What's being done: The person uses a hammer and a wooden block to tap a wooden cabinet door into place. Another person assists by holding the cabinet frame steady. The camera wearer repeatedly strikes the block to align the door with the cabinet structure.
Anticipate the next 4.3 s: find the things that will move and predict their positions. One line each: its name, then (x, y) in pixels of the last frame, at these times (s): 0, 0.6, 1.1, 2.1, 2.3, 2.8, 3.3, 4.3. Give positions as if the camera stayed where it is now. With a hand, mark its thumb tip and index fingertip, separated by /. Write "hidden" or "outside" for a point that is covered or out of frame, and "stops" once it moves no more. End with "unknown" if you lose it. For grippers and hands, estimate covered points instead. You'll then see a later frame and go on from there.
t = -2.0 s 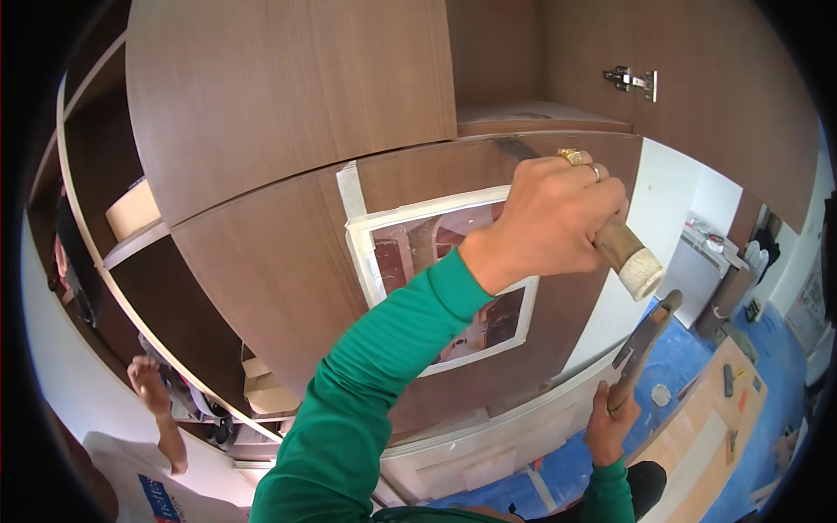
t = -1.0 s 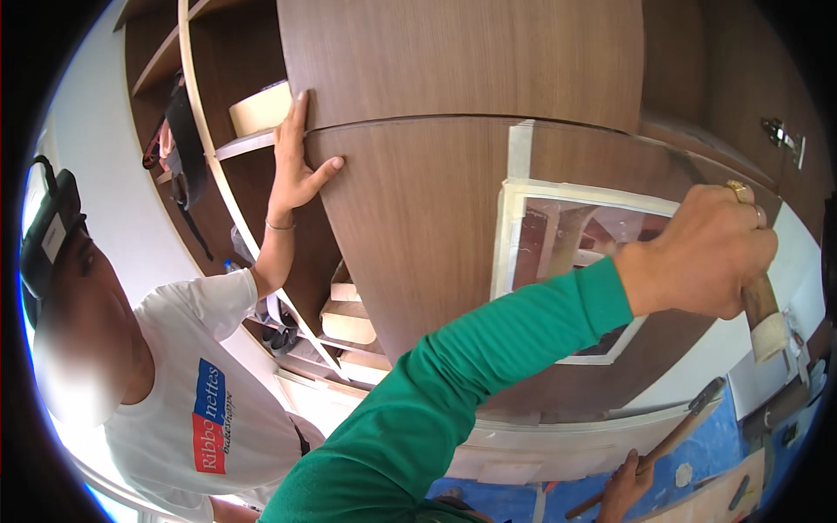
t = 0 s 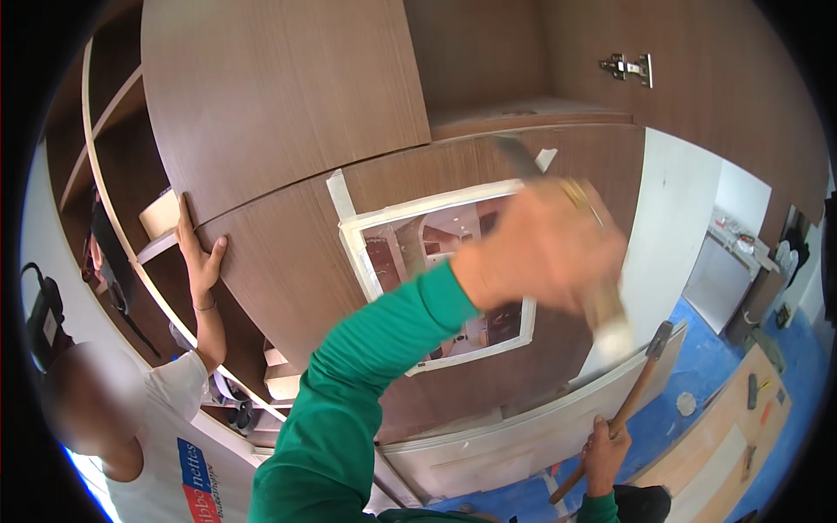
wooden-handled chisel with white cap: (575, 248) (506, 260) (494, 255) (513, 234) (516, 232) (523, 222) (547, 202) (561, 172)
claw hammer: (625, 408) (597, 405) (594, 401) (605, 369) (628, 431) (649, 463) (666, 328) (689, 261)
left hand: (606, 262)/(599, 248) (539, 248)/(509, 263) (525, 247)/(496, 260) (550, 236)/(522, 240) (549, 231)/(525, 233) (554, 238)/(538, 227) (559, 222)/(542, 210) (197, 243)/(184, 226)
right hand: (601, 418)/(600, 430) (576, 425)/(580, 436) (573, 419)/(577, 430) (564, 391)/(573, 391) (563, 405)/(572, 405) (574, 395)/(579, 404) (599, 314)/(641, 261) (629, 245)/(657, 204)

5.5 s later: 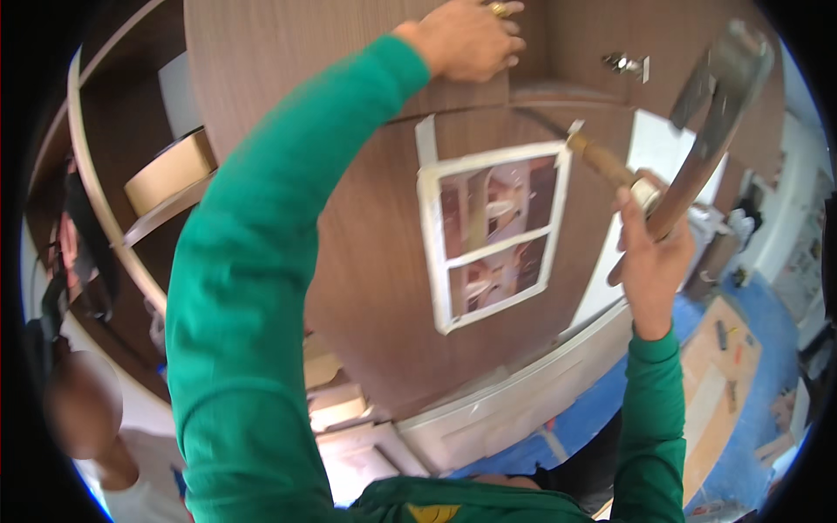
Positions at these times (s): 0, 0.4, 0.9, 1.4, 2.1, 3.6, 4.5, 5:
wooden-handled chisel with white cap: (591, 154) (599, 159) (597, 161) (594, 154) (595, 147) (622, 141) (619, 332) (590, 353)
claw hammer: (689, 177) (677, 193) (657, 219) (644, 234) (657, 205) (681, 180) (697, 333) (635, 337)
brown wooden cabinet door: (333, 46) (387, 83) (173, 176) (62, 295) (304, 114) (448, 160) (364, 11) outside
left hand: (511, 60)/(506, 42) (567, 57)/(533, 44) (424, 83)/(362, 109) (329, 219)/(307, 226) unknown
right hand: (627, 192)/(640, 178) (618, 190)/(628, 173) (616, 189)/(626, 166) (625, 185)/(633, 177) (622, 178)/(629, 162) (656, 163)/(653, 151) (648, 339)/(651, 329) (610, 359)/(614, 352)

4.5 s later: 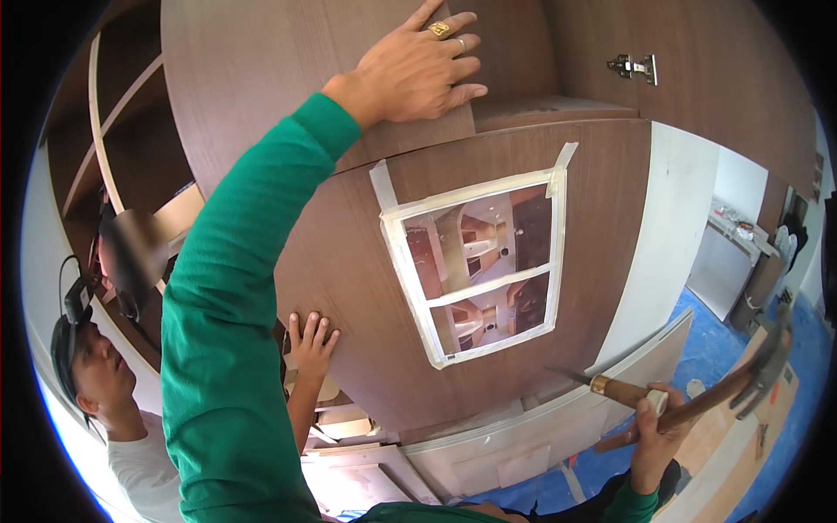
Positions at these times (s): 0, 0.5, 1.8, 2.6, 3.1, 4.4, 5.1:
wooden-handled chisel with white cap: (612, 390) (588, 404) (585, 406) (573, 416) (579, 417) (603, 410) (633, 383)
claw hammer: (706, 399) (643, 391) (626, 378) (615, 396) (617, 398) (621, 386) (660, 363)
brown wooden cabinet door: (294, 72) (319, 114) stops
left hand: (479, 91)/(460, 64) (537, 103)/(517, 81) (574, 150)/(551, 120) (526, 114)/(498, 81) (250, 215)/(245, 196) (612, 125)/(580, 106) (612, 120)/(589, 112)
right hand: (644, 402)/(653, 388) (609, 413)/(617, 405) (603, 401)/(606, 408) (593, 411)/(598, 412) (595, 410)/(601, 413) (609, 416)/(616, 416) (645, 389)/(649, 393)

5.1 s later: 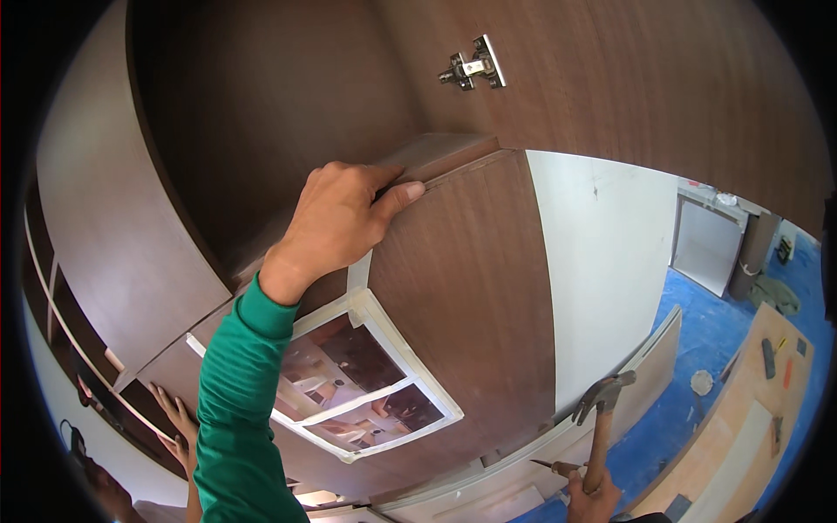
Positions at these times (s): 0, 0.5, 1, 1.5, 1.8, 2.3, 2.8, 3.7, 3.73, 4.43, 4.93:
wooden-handled chisel with white cap: (562, 468) (569, 481) (541, 495) (406, 510) (298, 460) (274, 425) (263, 424) (272, 421) (270, 421) (276, 414) (284, 407)
claw hammer: (600, 442) (612, 455) (612, 481) outside outside outside outside outside outside (494, 508) (487, 505)
left hand: (427, 188)/(405, 179) (369, 225)/(384, 200) (489, 508)/(507, 477) (434, 518)/(410, 513) (326, 470)/(293, 467) (293, 422)/(269, 431) (277, 420)/(257, 426) (289, 422)/(264, 423) (288, 423)/(264, 424) (294, 415)/(263, 416) (302, 409)/(273, 410)
right hand: (575, 478)/(587, 474) (586, 486)/(594, 483) (564, 508)/(575, 499) outside/(519, 520) outside outside outside outside outside (453, 492)/(465, 494) (437, 492)/(447, 494)

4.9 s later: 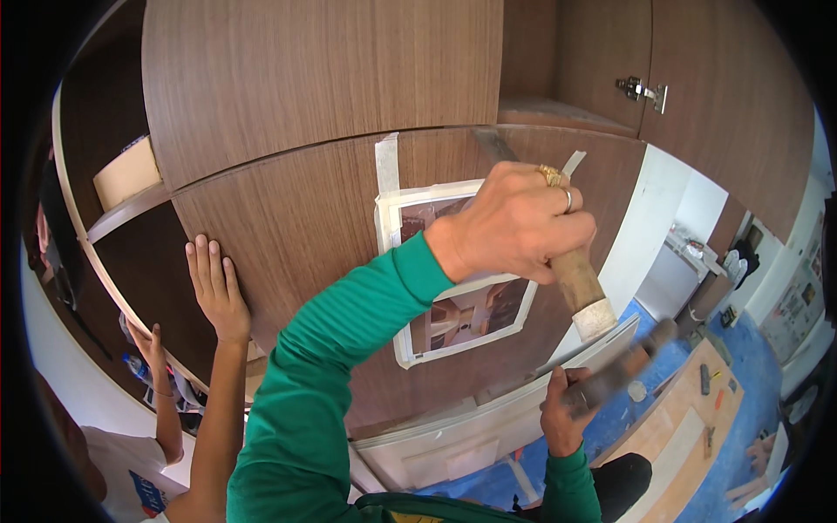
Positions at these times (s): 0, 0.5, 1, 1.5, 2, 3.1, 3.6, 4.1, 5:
wooden-handled chisel with white cap: (555, 235) (553, 232) (568, 267) (531, 254) (525, 250) (529, 245) (533, 237) (496, 241) (503, 256)
claw hammer: (608, 374) (598, 355) (599, 406) (589, 411) (593, 421) (598, 429) (583, 364) (592, 409) (585, 418)
left hand: (578, 236)/(558, 232) (587, 226)/(567, 227) (602, 271)/(578, 269) (566, 247)/(542, 251) (558, 241)/(536, 246) (559, 249)/(537, 240) (557, 233)/(540, 232) (543, 219)/(526, 221) (541, 241)/(518, 254)
right hand: (558, 374)/(562, 377) (560, 375)/(560, 374) (560, 414)/(564, 422) (550, 416)/(560, 417) (547, 409)/(556, 414) (549, 377)/(553, 383) (547, 370)/(550, 376) (556, 393)/(561, 396) (548, 417)/(554, 424)

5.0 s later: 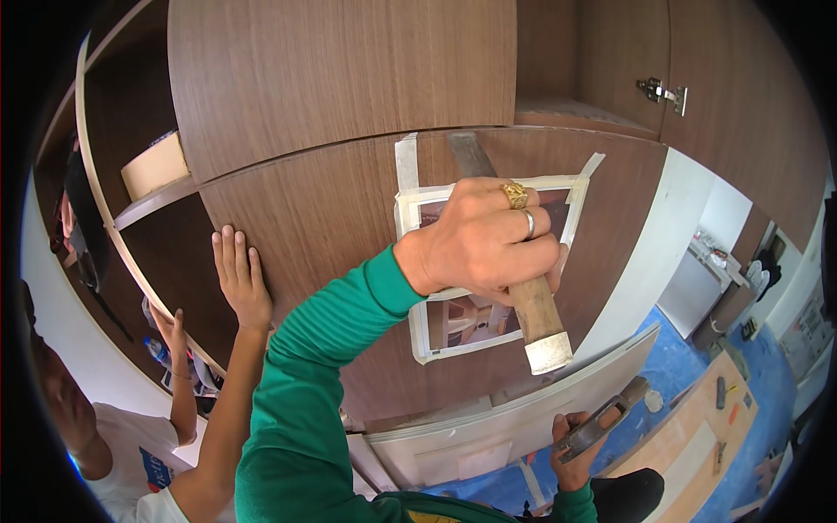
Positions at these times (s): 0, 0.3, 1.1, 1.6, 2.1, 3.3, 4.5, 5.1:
wooden-handled chisel with white cap: (515, 254) (511, 255) (503, 254) (505, 254) (515, 253) (523, 243) (491, 265) (456, 267)
claw hammer: (595, 424) (595, 428) (582, 432) (579, 432) (582, 425) (567, 377) (555, 426) (536, 440)
left hand: (554, 240)/(530, 252) (551, 242)/(526, 252) (546, 258)/(521, 252) (546, 260)/(524, 254) (551, 250)/(528, 250) (549, 238)/(526, 238) (535, 262)/(509, 267) (501, 257)/(480, 262)
right hand: (558, 420)/(564, 427) (554, 419)/(560, 428) (542, 415)/(546, 422) (538, 410)/(545, 416) (543, 381)/(549, 388) (550, 370)/(554, 376) (534, 444)/(535, 446) (517, 448)/(515, 452)

